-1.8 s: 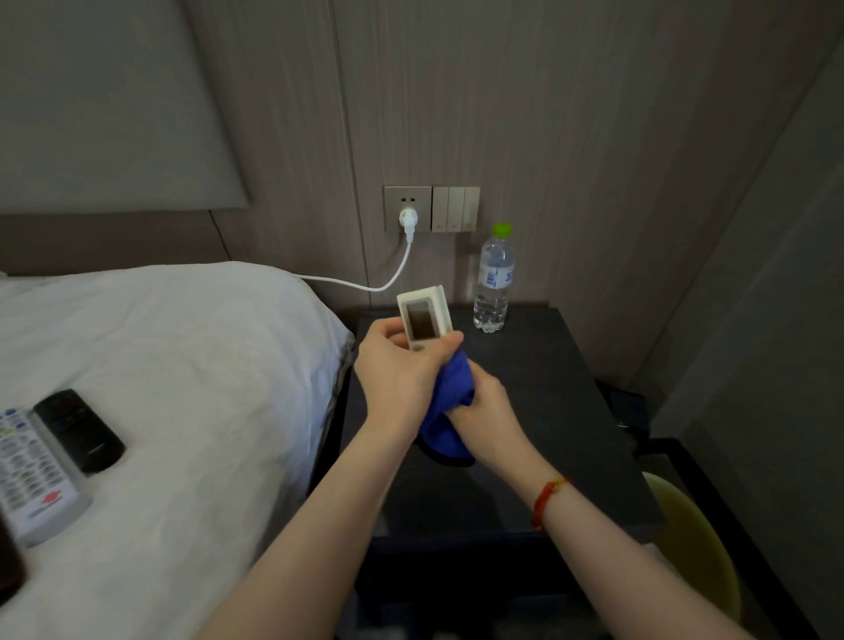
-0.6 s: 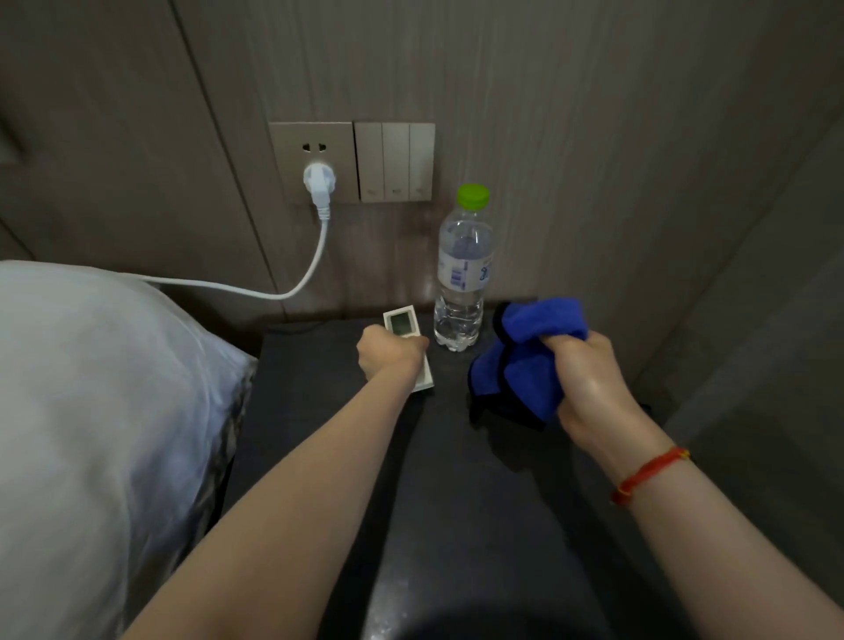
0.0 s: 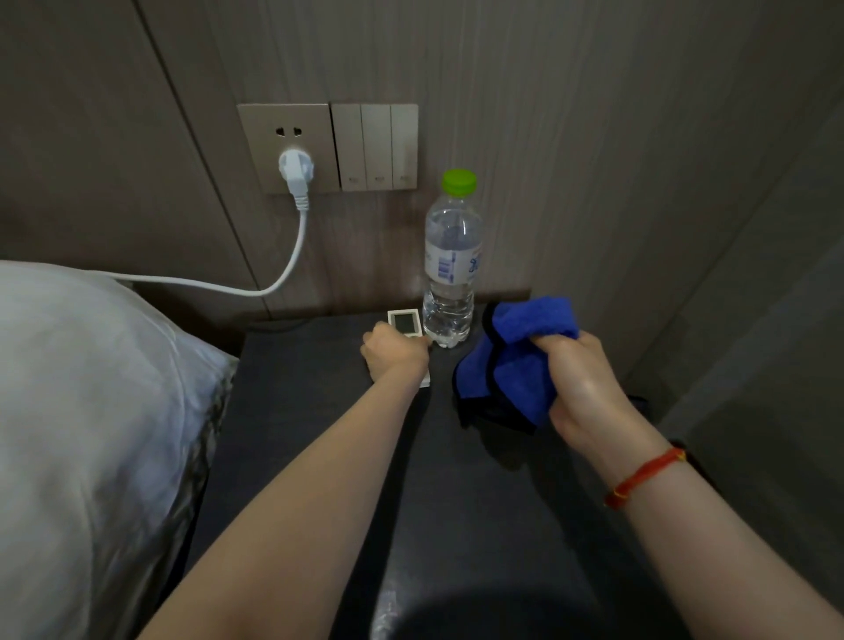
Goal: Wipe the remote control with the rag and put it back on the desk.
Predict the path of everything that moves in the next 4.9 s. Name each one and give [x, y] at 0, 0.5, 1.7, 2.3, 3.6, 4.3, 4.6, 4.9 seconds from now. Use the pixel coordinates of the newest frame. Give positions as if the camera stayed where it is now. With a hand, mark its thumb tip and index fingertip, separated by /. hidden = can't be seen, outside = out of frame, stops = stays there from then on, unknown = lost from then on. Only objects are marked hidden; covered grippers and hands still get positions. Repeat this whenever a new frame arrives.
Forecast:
blue rag with black trim: [512, 363] [426, 369] outside outside outside outside [318, 527] [301, 527]
left hand: [429, 334]/[393, 335] [310, 346]/[321, 323] outside outside outside outside/[66, 495] outside/[42, 516] outside/[29, 578]
right hand: [520, 328]/[512, 320] [426, 331]/[404, 320] outside outside unknown

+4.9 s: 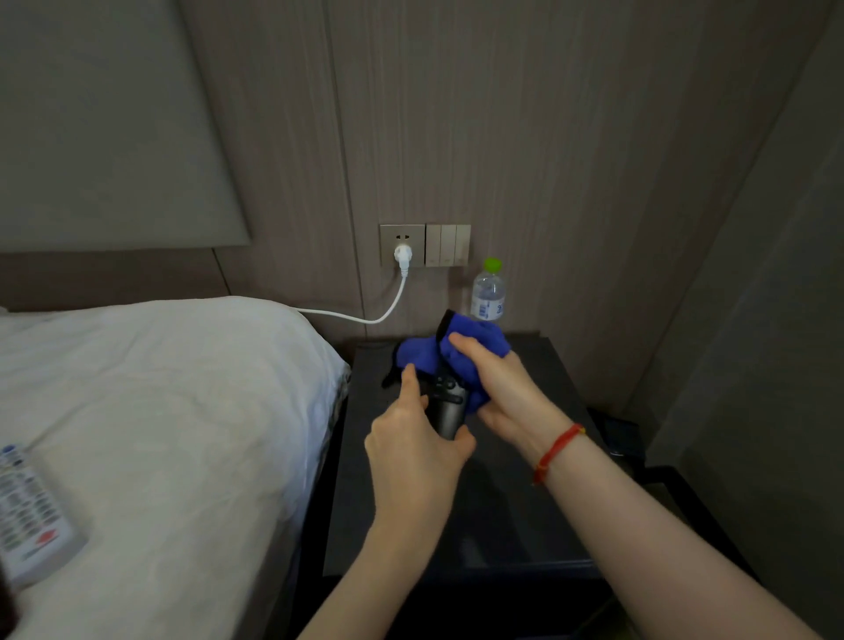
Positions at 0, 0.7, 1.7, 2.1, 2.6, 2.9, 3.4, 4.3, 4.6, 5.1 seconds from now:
blue rag with black trim: [455, 354] [434, 410] [438, 432] [420, 356] [402, 409] [403, 448] [442, 383] [517, 354] [513, 358] [472, 359]
black remote control: [447, 396] [434, 386] [386, 371] [436, 429] [378, 374] [377, 364] [402, 331] [436, 351] stops
left hand: [465, 418]/[411, 347] [430, 334]/[420, 362] [393, 364]/[401, 370] [424, 406]/[450, 405] [393, 390]/[398, 391] [394, 358]/[389, 369] [423, 338]/[411, 345] [447, 359]/[435, 363] [441, 360]/[434, 359] [414, 347]/[415, 341]
right hand: [447, 339]/[446, 333] [418, 401]/[423, 403] [423, 436]/[414, 404] [404, 355]/[380, 344] [380, 417]/[384, 388] [394, 423]/[401, 416] [435, 358]/[430, 352] [521, 333]/[513, 329] [516, 336]/[509, 332] [470, 330]/[463, 332]

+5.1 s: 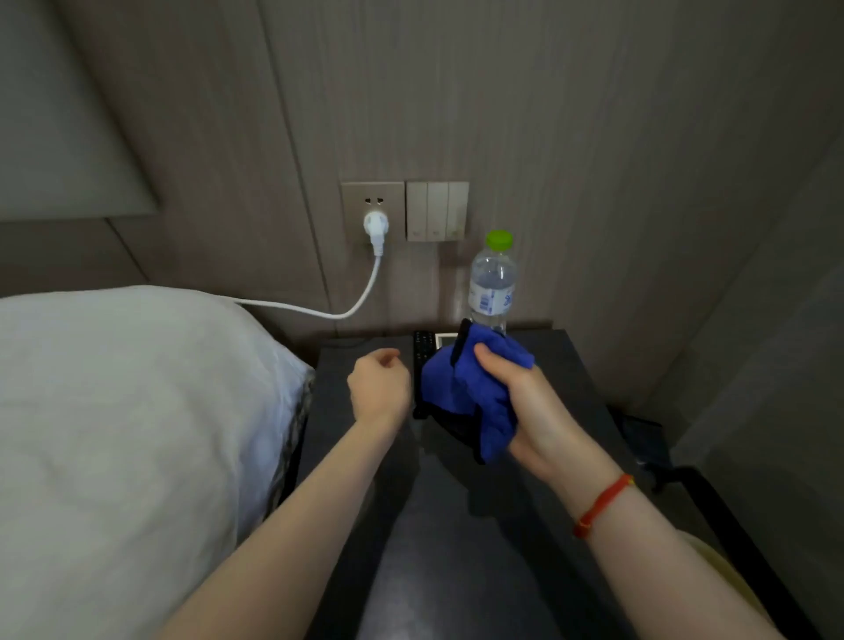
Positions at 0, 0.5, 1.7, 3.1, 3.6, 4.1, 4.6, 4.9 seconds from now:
blue rag with black trim: [472, 388] [269, 438] outside [372, 524] [390, 445] [389, 469] [394, 488] [384, 526]
large white remote with colored buttons: outside outside outside [351, 508] [372, 530] [357, 523] [376, 497] [363, 530]
left hand: [390, 359]/[392, 348] [173, 438]/[203, 406] outside [388, 598]/[358, 508] outside/[376, 534] [405, 622]/[367, 519] [402, 581]/[367, 491] [326, 444]/[294, 383]
right hand: [469, 345]/[458, 344] [264, 374]/[255, 371] outside [309, 523]/[316, 471] [384, 405]/[405, 401] [346, 443]/[353, 425] [332, 507]/[333, 482] [342, 544]/[355, 500]

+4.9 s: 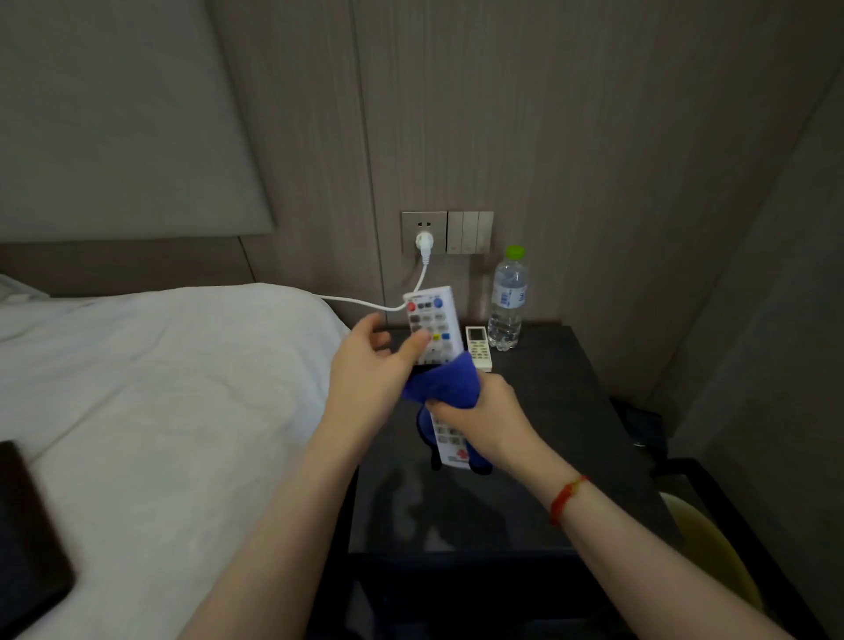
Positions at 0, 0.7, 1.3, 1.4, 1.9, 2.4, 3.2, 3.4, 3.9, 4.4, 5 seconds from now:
blue rag with black trim: [447, 391] [447, 405] [466, 407] [476, 414] [429, 355] [420, 323] [415, 381] [419, 405] [407, 389] [421, 381] [516, 332]
large white remote with colored buttons: [442, 376] [422, 340] [418, 324] [418, 332] [432, 355] [444, 369] [399, 336] [391, 335] [377, 326] [396, 311] [434, 352]
left hand: [424, 337]/[403, 314] [443, 290]/[424, 300] [439, 335]/[412, 325] [430, 342]/[417, 331] [420, 349]/[435, 343] [433, 365]/[445, 342] [419, 342]/[415, 337] [412, 329]/[399, 331] [400, 317]/[386, 325] [425, 327]/[413, 337] [448, 350]/[422, 354]
right hand: [426, 398]/[432, 378] [424, 402]/[428, 390] [448, 427]/[447, 356] [461, 428]/[449, 369] [417, 371]/[414, 300] [408, 321]/[392, 308] [404, 380]/[416, 336] [407, 406]/[419, 381] [387, 391]/[404, 361] [413, 375]/[421, 358] [520, 302]/[507, 307]

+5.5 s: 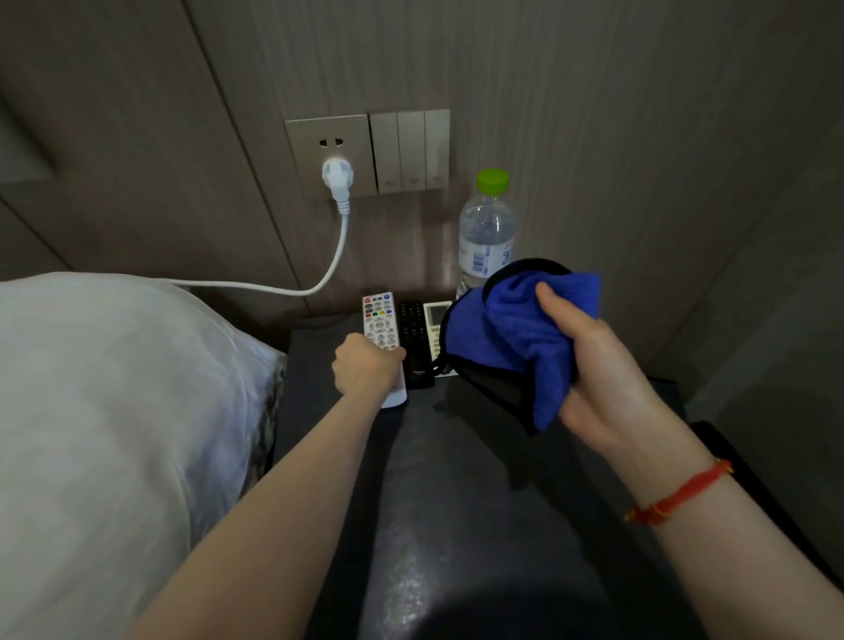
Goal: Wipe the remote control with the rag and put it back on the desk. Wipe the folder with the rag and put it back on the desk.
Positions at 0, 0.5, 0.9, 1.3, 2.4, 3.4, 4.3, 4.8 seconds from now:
blue rag with black trim: [518, 337] [493, 355] [363, 412] outside hidden outside [437, 523] [470, 521]
left hand: [404, 348]/[368, 350] [382, 335]/[372, 349] [269, 383]/[286, 377] outside unknown
right hand: [530, 288]/[503, 285] [495, 304]/[475, 304] [355, 347]/[338, 354] outside unknown

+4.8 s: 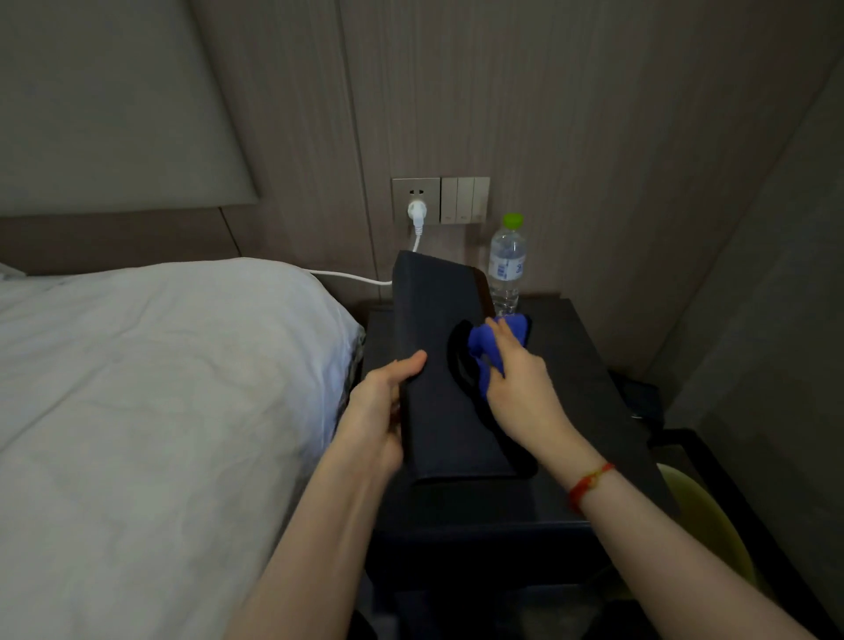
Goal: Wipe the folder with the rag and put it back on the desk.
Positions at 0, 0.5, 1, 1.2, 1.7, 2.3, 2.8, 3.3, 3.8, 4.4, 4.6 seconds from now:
blue rag with black trim: [487, 356] [460, 380] [499, 421] [494, 412] [514, 371] [450, 294] [465, 408] [464, 412] [412, 372] [403, 344] [434, 399]
dark folder with brown spine: [451, 369] [429, 337] [420, 369] [423, 360] [414, 368] [447, 384] [437, 375] [390, 355] [393, 364] [380, 378] [355, 375]
left hand: [431, 356]/[442, 366] [408, 342]/[435, 346] [405, 357]/[415, 361] [404, 359]/[427, 365] [399, 379]/[407, 375] [419, 385]/[426, 365] [404, 379]/[388, 366] [386, 344]/[404, 352] [371, 330]/[399, 333] [347, 341]/[375, 341] [326, 348]/[342, 344]
right hand: [489, 356]/[486, 316] [414, 404]/[399, 339] [489, 385]/[474, 389] [467, 378]/[459, 374] [515, 354]/[509, 337] [413, 276]/[427, 226] [456, 376]/[458, 380] [423, 461]/[422, 376] [384, 370]/[362, 319] [413, 310]/[419, 302] [438, 372]/[443, 345]

